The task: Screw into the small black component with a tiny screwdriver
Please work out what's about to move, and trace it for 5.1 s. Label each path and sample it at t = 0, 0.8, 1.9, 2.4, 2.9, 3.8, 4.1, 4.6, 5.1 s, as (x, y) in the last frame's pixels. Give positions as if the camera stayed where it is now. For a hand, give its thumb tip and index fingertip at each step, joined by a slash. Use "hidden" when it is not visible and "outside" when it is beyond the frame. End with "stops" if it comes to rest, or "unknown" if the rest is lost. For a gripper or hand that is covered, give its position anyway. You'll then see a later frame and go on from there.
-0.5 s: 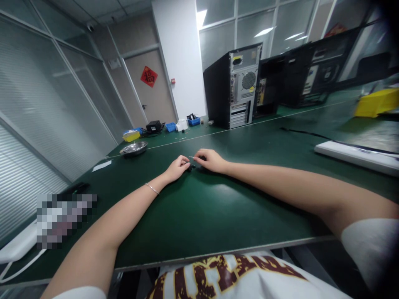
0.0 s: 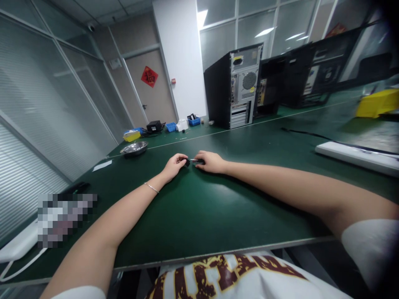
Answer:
right hand: (196, 166)/(194, 162) (199, 157)/(199, 157) (197, 167)/(195, 163) (195, 162)/(194, 158) (193, 164)/(192, 159) (192, 165)/(191, 162) (193, 163)/(190, 159) (194, 162)/(193, 157) (195, 159)/(196, 162)

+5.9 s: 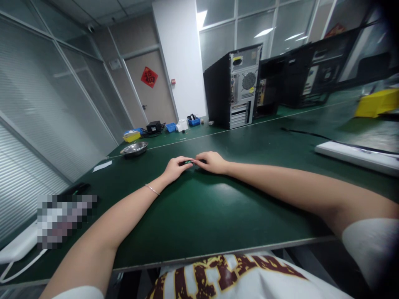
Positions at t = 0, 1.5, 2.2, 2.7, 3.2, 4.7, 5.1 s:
left hand: (193, 165)/(194, 161) (190, 161)/(190, 156) (191, 163)/(189, 158) (191, 162)/(187, 158) (191, 160)/(191, 156) (190, 162)/(192, 159) (189, 159)/(188, 156)

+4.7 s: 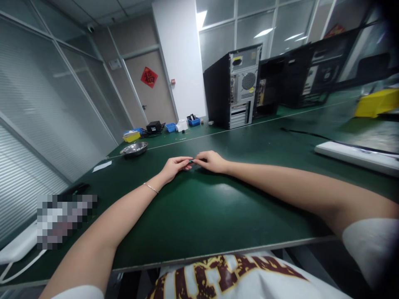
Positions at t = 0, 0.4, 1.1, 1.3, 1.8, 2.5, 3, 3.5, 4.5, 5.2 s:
left hand: (190, 162)/(192, 159) (189, 159)/(188, 156) (190, 159)/(187, 158) (190, 160)/(189, 159) (191, 161)/(191, 157) (190, 164)/(191, 159) (188, 160)/(182, 157) (190, 161)/(185, 155) (189, 158)/(190, 158) (187, 156)/(188, 157)

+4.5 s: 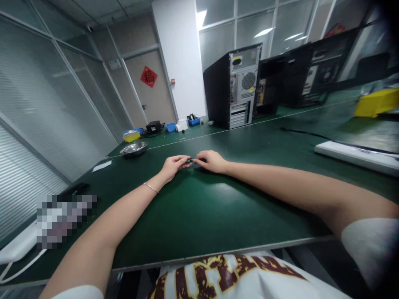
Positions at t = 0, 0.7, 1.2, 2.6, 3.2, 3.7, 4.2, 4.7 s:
small black component: (188, 160) (187, 160) (189, 170) (190, 165) stops
left hand: (189, 158)/(190, 158) (187, 156)/(188, 157) (193, 162)/(191, 170) (193, 172)/(193, 161) (195, 170)/(193, 159) (195, 169)/(192, 159) (192, 163)/(191, 157) (191, 165)/(191, 160)
right hand: (194, 161)/(195, 164) (194, 159)/(195, 163) (194, 158)/(196, 163) (200, 173)/(200, 169) (193, 165)/(192, 160) stops

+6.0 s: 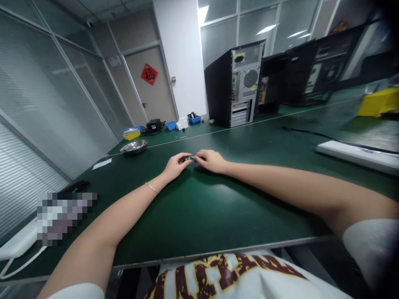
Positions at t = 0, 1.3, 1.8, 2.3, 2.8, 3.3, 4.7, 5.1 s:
tiny screwdriver: (201, 158) (200, 159) (201, 158) (201, 158) (201, 158) (201, 158) (199, 159) (197, 168)
small green circuit board: (188, 158) hidden (189, 157) (188, 157) (188, 158) (171, 199) (171, 199) (176, 188)
right hand: (194, 158)/(195, 163) (194, 160)/(193, 164) (194, 158)/(195, 161) (195, 158)/(196, 162) (195, 159)/(195, 162) (194, 158)/(195, 163) (199, 163)/(191, 163) (193, 177)/(193, 173)

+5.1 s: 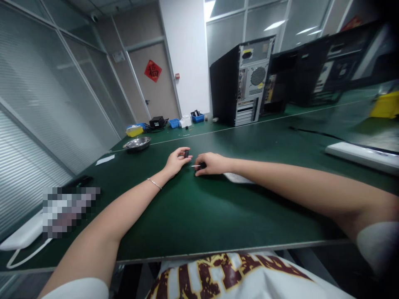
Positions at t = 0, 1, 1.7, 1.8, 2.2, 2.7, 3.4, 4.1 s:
small black component: (186, 154) (190, 156) (193, 160) (193, 160) (193, 159) (190, 157) stops
tiny screwdriver: (200, 166) (204, 155) (203, 156) (204, 157) (203, 158) (204, 154) stops
small green circuit board: (179, 186) (195, 156) (194, 159) (194, 159) hidden hidden hidden (191, 156)
left hand: (191, 159)/(189, 150) (194, 159)/(193, 154) (193, 157)/(194, 153) (193, 158)/(194, 153) (195, 160)/(198, 152) (192, 156)/(195, 150) stops
right hand: (196, 175)/(197, 171) (197, 158)/(194, 154) (196, 161)/(193, 157) (196, 161)/(193, 158) (195, 163)/(192, 157) (196, 158)/(194, 153) (196, 154)/(197, 156) (198, 154)/(200, 159)

